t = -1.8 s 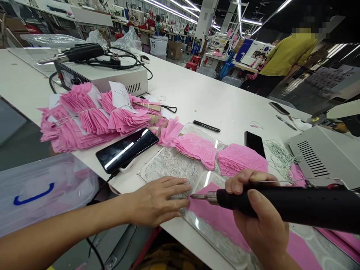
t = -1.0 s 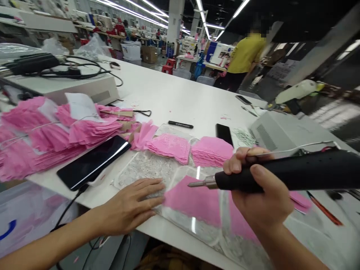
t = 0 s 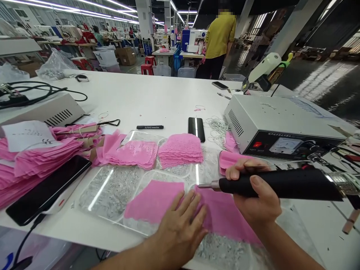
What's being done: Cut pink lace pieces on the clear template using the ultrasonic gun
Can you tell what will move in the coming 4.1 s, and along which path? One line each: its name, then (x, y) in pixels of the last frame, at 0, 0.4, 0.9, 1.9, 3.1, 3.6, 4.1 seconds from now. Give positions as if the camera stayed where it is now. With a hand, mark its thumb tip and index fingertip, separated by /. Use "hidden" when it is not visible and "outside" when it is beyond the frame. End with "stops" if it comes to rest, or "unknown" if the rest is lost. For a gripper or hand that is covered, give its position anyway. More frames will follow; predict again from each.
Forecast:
black ultrasonic gun: (284, 184) (277, 183) (273, 181) (274, 191) (310, 194) (300, 190) (323, 193)
left hand: (207, 228)/(207, 206) (208, 229)/(206, 206) (209, 229)/(207, 207) (198, 247)/(203, 233) (201, 229)/(206, 212) (204, 231)/(206, 212) (200, 227)/(207, 212)
right hand: (251, 176)/(249, 168) (245, 175)/(244, 168) (239, 174)/(241, 171) (242, 185)/(242, 180) (270, 183)/(270, 177) (259, 179)/(262, 176) (281, 182)/(280, 178)

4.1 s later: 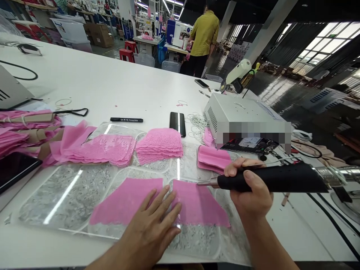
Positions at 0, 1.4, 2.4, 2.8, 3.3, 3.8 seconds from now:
black ultrasonic gun: (276, 179) (288, 183) (318, 199) (326, 211) (349, 234) (353, 242)
left hand: (177, 223)/(184, 206) (173, 219)/(184, 205) (172, 218)/(182, 205) (172, 218)/(183, 203) (177, 227)/(190, 218) (210, 255)/(225, 237)
right hand: (247, 172)/(246, 169) (258, 174)/(258, 171) (281, 188)/(277, 184) (285, 196)/(283, 192) (316, 215)/(312, 208) (322, 225)/(319, 218)

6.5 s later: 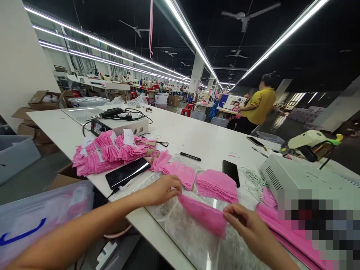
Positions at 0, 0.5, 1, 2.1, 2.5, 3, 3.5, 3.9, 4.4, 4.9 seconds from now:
layered pink lace piece: (204, 213) (176, 171) (178, 167) stops
thin pink lace piece: hidden hidden (214, 179) (194, 219) (199, 215) stops
thin pink lace piece: hidden hidden hidden hidden (209, 179) (209, 179) (209, 179) (219, 176) (258, 201) (266, 268)
left hand: (181, 191)/(181, 195) (168, 164)/(166, 164) (207, 177)/(206, 173) (184, 196)/(184, 202) (204, 180)/(203, 177) (204, 178)/(203, 175) (209, 175)/(207, 171) (214, 180)/(210, 175) (241, 199)/(237, 195) (237, 244)/(240, 251)
right hand: (221, 210)/(226, 223) (191, 174)/(189, 175) (223, 186)/(220, 181) (215, 213)/(208, 211) (215, 183)/(211, 180) (216, 184)/(212, 182) (206, 171)/(207, 175) (222, 165)/(222, 169) (278, 200)/(277, 205) outside

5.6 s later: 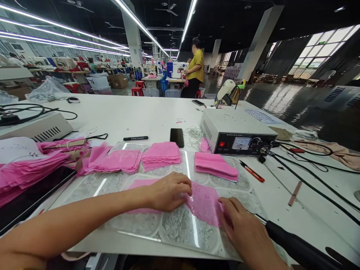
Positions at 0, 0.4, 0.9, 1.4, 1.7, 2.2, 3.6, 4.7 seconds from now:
thin pink lace piece: (203, 203) (200, 206) (196, 209) stops
plain pink fabric piece: hidden hidden hidden (216, 163) (216, 163) (216, 162) (211, 160) (199, 205)
left hand: (187, 198)/(190, 197) (184, 212)/(185, 211) (189, 181)/(192, 184) (206, 166)/(203, 164) (206, 165)/(202, 164) (206, 165)/(205, 163) (207, 155)/(206, 152) (190, 211)/(189, 218)
right hand: (222, 208)/(218, 203) (221, 209)/(217, 206) (217, 202)/(211, 203) (218, 192)/(213, 195) (217, 191)/(213, 195) (217, 188)/(213, 191) (210, 174)/(205, 168) (217, 221)/(212, 222)

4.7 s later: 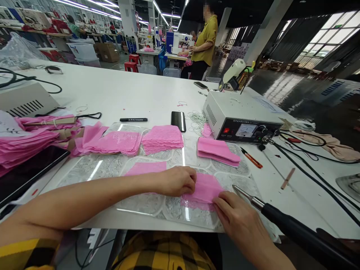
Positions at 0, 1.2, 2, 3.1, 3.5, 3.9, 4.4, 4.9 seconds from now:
plain pink fabric piece: (202, 188) (180, 196) (180, 196) (180, 196) (180, 196) (180, 196) (180, 196) (187, 193)
plain pink fabric piece: hidden (177, 168) (157, 174) (142, 177) (141, 174) (141, 182) (144, 175) (144, 175)
left hand: (192, 192)/(191, 199) (176, 151)/(177, 169) (157, 166)/(158, 166) (133, 181)/(139, 167) (135, 181)/(142, 164) (122, 185)/(134, 171) (111, 193)/(117, 202) (144, 194)/(156, 179)
right hand: (218, 202)/(212, 202) (177, 162)/(172, 164) (160, 175)/(158, 158) (158, 177)/(157, 182) (154, 179)/(155, 183) (158, 189)/(149, 193) (162, 194)/(148, 194) (206, 186)/(197, 180)

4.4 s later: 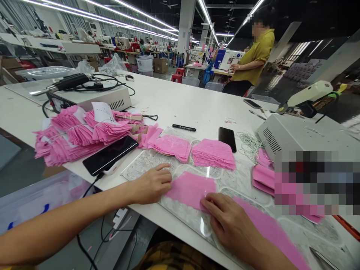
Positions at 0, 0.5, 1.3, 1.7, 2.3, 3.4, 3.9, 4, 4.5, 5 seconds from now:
plain pink fabric piece: (267, 229) (265, 229) (297, 241) (289, 238) (272, 235) stops
left hand: (168, 189)/(170, 199) (193, 202)/(207, 191) (245, 233)/(262, 233) (250, 236)/(253, 229) (242, 238)/(246, 232) (229, 223)/(249, 227) (255, 237)/(270, 239) (263, 246)/(276, 248) (254, 243)/(273, 246) (257, 244)/(270, 246)
right hand: (216, 211)/(200, 205) (278, 228)/(263, 214) outside outside outside outside outside outside outside unknown

